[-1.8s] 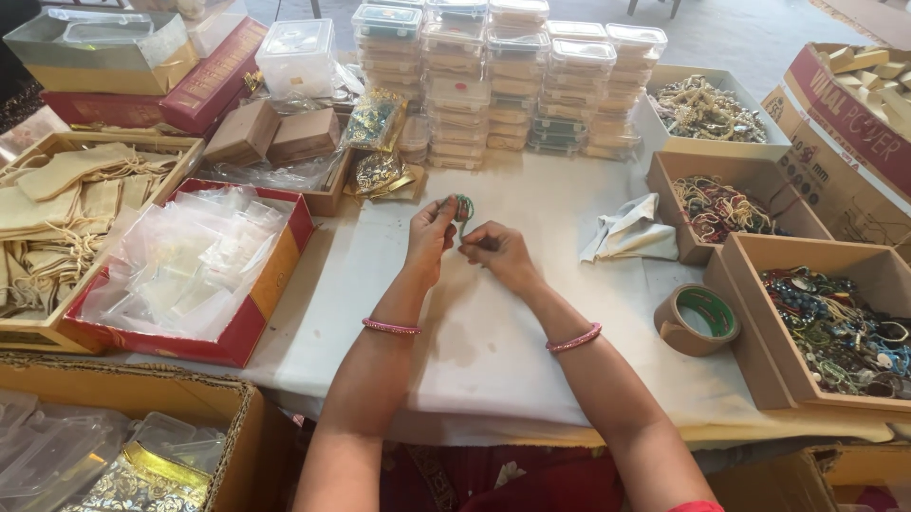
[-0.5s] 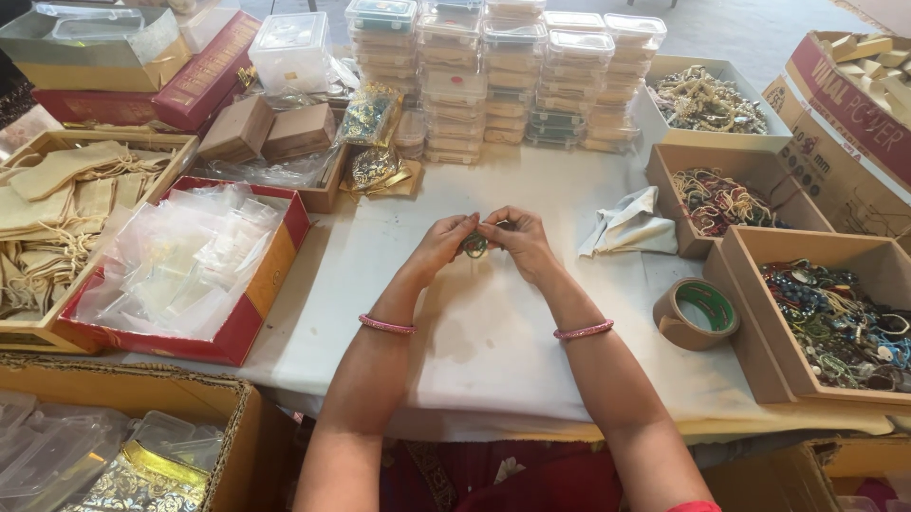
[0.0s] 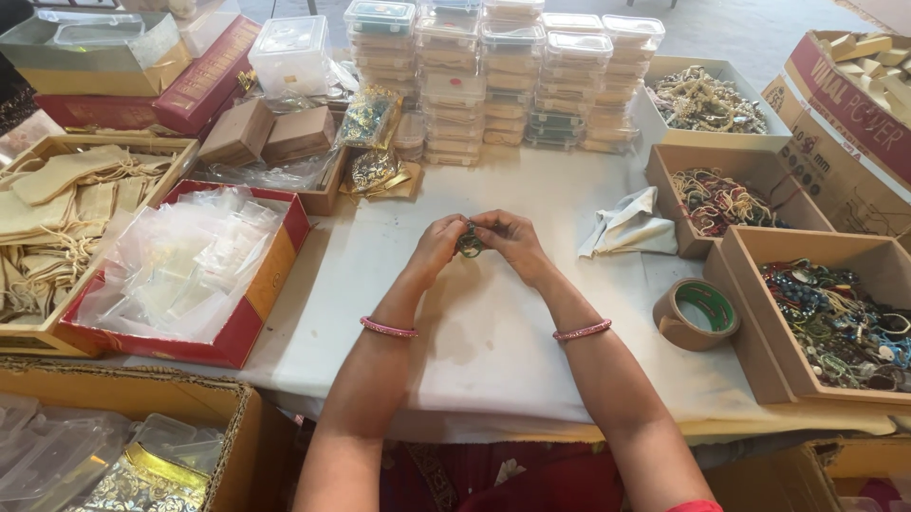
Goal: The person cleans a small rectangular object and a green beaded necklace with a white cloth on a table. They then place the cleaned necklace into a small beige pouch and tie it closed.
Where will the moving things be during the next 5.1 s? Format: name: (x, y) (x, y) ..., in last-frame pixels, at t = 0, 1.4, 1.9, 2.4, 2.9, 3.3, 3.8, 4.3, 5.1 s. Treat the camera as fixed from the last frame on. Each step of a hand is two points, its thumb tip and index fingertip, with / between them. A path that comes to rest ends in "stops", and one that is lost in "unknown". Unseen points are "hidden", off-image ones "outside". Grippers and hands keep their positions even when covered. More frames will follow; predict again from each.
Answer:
green beaded necklace with round pendant: (470, 242) (484, 234) (462, 214) (463, 224) (474, 234) (476, 235) (463, 220) stops
left hand: (462, 224)/(469, 237) (487, 234)/(482, 221) (453, 206)/(454, 195) (461, 218)/(460, 204) (471, 217)/(478, 211) (472, 216)/(480, 214) (460, 212)/(461, 203) stops

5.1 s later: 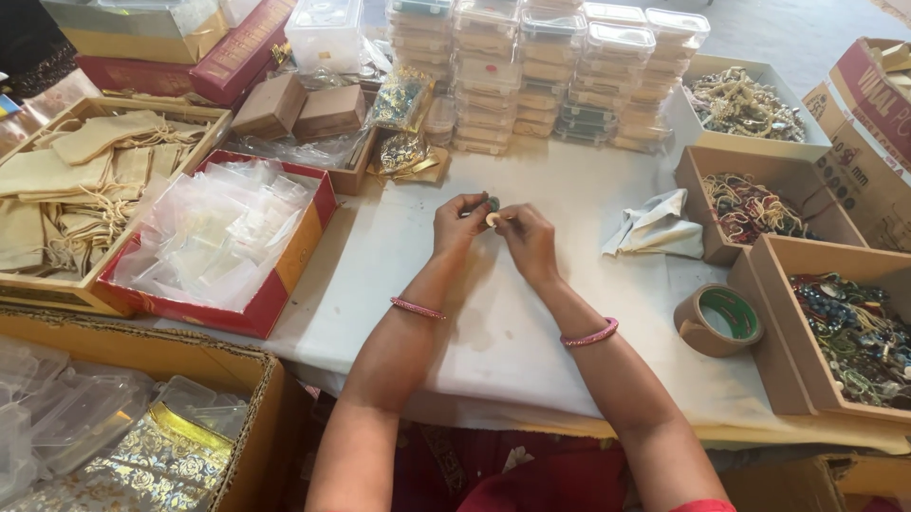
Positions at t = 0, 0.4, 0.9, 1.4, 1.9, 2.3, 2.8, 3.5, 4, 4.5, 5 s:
green beaded necklace with round pendant: (491, 210) (502, 212) (499, 220) (500, 229) (503, 228) (505, 228) (498, 233) (495, 233) (499, 234) (501, 228) (531, 214)
small clear plastic bag: hidden hidden hidden hidden hidden hidden hidden hidden (379, 150) (480, 211) (482, 208)
left hand: (486, 202)/(486, 195) (494, 205)/(496, 197) (498, 209)/(492, 202) (495, 212)/(494, 210) (496, 214)/(496, 212) (496, 210)/(493, 211) (497, 216)/(485, 209) (225, 138)/(209, 132) (362, 107)/(359, 96) (476, 198)/(471, 194) (490, 230)/(490, 230)
right hand: (496, 220)/(497, 215) (508, 216)/(518, 185) (505, 223)/(500, 203) (500, 232)/(498, 201) (503, 229)/(499, 205) (505, 227)/(501, 208) (499, 232)/(493, 211) (498, 232)/(492, 217) (500, 231)/(495, 215) (504, 226)/(500, 213) (532, 213)/(533, 196)

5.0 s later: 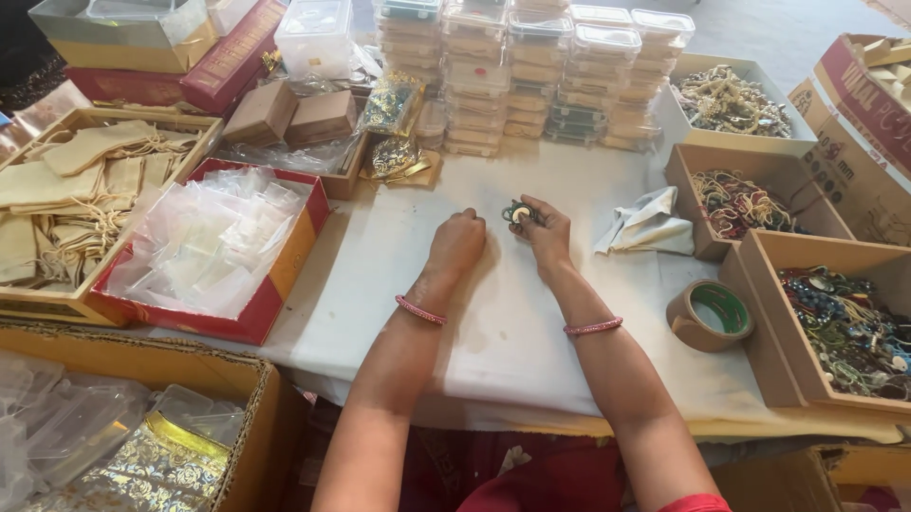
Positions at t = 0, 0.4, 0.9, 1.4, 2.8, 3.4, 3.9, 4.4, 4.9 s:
green beaded necklace with round pendant: (518, 215) (490, 226) (482, 226) hidden (490, 220) (498, 229) (503, 228) (495, 228) (491, 225)
small clear plastic bag: (470, 210) (471, 207) (474, 223) hidden (475, 226) (490, 231) stops
left hand: (478, 232)/(478, 232) (478, 214)/(474, 211) (473, 212)/(478, 212) (485, 215)/(488, 213) (479, 237)/(477, 213) (489, 235)/(491, 215) (491, 241)/(498, 211) (488, 235)/(496, 185) (490, 241)/(501, 187)
right hand: (519, 214)/(520, 197) (496, 227)/(487, 209) (507, 239)/(480, 221) (500, 248)/(476, 236) (505, 224)/(488, 211) (491, 232)/(494, 217) stops

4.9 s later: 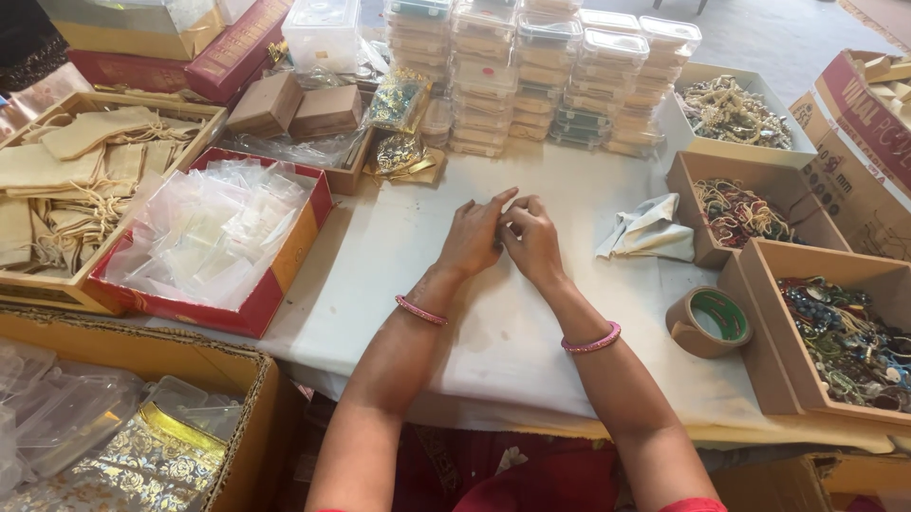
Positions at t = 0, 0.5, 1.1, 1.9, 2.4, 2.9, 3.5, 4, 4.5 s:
green beaded necklace with round pendant: (499, 224) (495, 221) (506, 240) (478, 249) (477, 252) (480, 248) (489, 247) (497, 246) (498, 242)
small clear plastic bag: (498, 228) (496, 226) (506, 241) (478, 250) (477, 254) (480, 249) (489, 249) (497, 248) (498, 244)
white cloth: (646, 233) (646, 233) (646, 233) (490, 236) (500, 234) (494, 225) (495, 236) (516, 226) (510, 201)
left hand: (496, 239)/(511, 186) (497, 235)/(504, 180) (500, 220)/(489, 179) (473, 227)/(468, 202) (476, 224)/(469, 205) (474, 222)/(471, 205) (471, 218)/(471, 207) (488, 236)/(480, 208) (504, 226)/(510, 189)
right hand: (499, 228)/(499, 219) (508, 224)/(503, 215) (567, 201)/(574, 194) (493, 248)/(486, 236) (487, 248)/(481, 239) (495, 232)/(487, 226) (479, 259)/(474, 252) (510, 232)/(507, 225) (523, 214)/(513, 196)

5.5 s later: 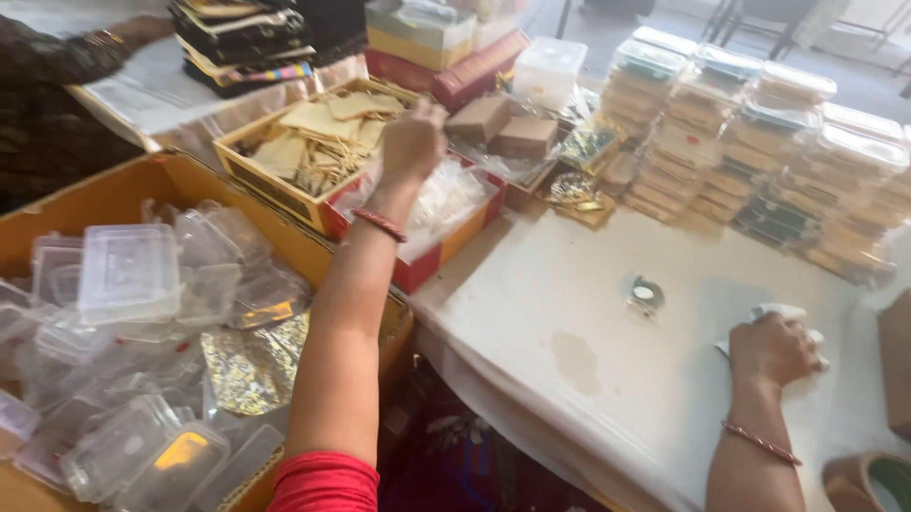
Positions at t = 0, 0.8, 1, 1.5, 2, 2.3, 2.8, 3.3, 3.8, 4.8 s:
green beaded necklace with round pendant: (646, 293) (646, 293) (646, 293) (646, 293) (646, 293) (646, 293) (649, 295) (663, 290) (659, 298) (675, 304)
small clear plastic bag: (645, 297) (645, 297) (645, 297) (645, 297) (645, 297) (645, 297) (647, 297) (661, 294) (657, 298) (674, 306)
white cloth: (780, 334) (793, 333) (792, 332) (790, 334) (797, 326) (808, 345) stops
small beige drawstring pouch: hidden hidden hidden (304, 130) (310, 105) (349, 93) (608, 279) (629, 274) (639, 270) (631, 268)
left hand: (437, 123)/(438, 113) (329, 168)/(328, 162) (326, 175)/(337, 168) (311, 127)/(303, 132) (329, 144)/(330, 139) (355, 88)/(342, 86) (630, 274)/(621, 255) (640, 286)/(631, 278) (646, 270)/(635, 269) unknown
right hand: (757, 326)/(773, 325) (753, 329)/(763, 323) (752, 330)/(759, 325) (749, 330)/(760, 326) (747, 324)/(759, 321) (687, 304)/(704, 288) (664, 297)/(671, 288) (666, 296)/(695, 281) (659, 299)/(666, 282) (692, 295)/(701, 293)

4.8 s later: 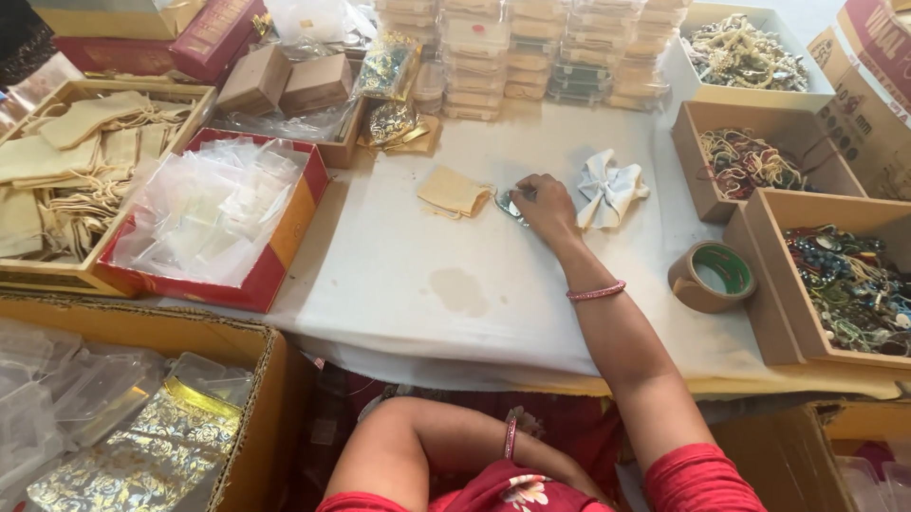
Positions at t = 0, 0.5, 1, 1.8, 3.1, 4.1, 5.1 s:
small beige drawstring pouch: (454, 192) (454, 192) (454, 192) (455, 182) (478, 169) (486, 189) (496, 180)
right hand: (511, 193)/(519, 186) (510, 196)/(519, 189) (511, 193)/(520, 184) (502, 178)/(514, 177) (503, 187)/(507, 167) (498, 205)/(489, 182) (498, 188)/(505, 173)

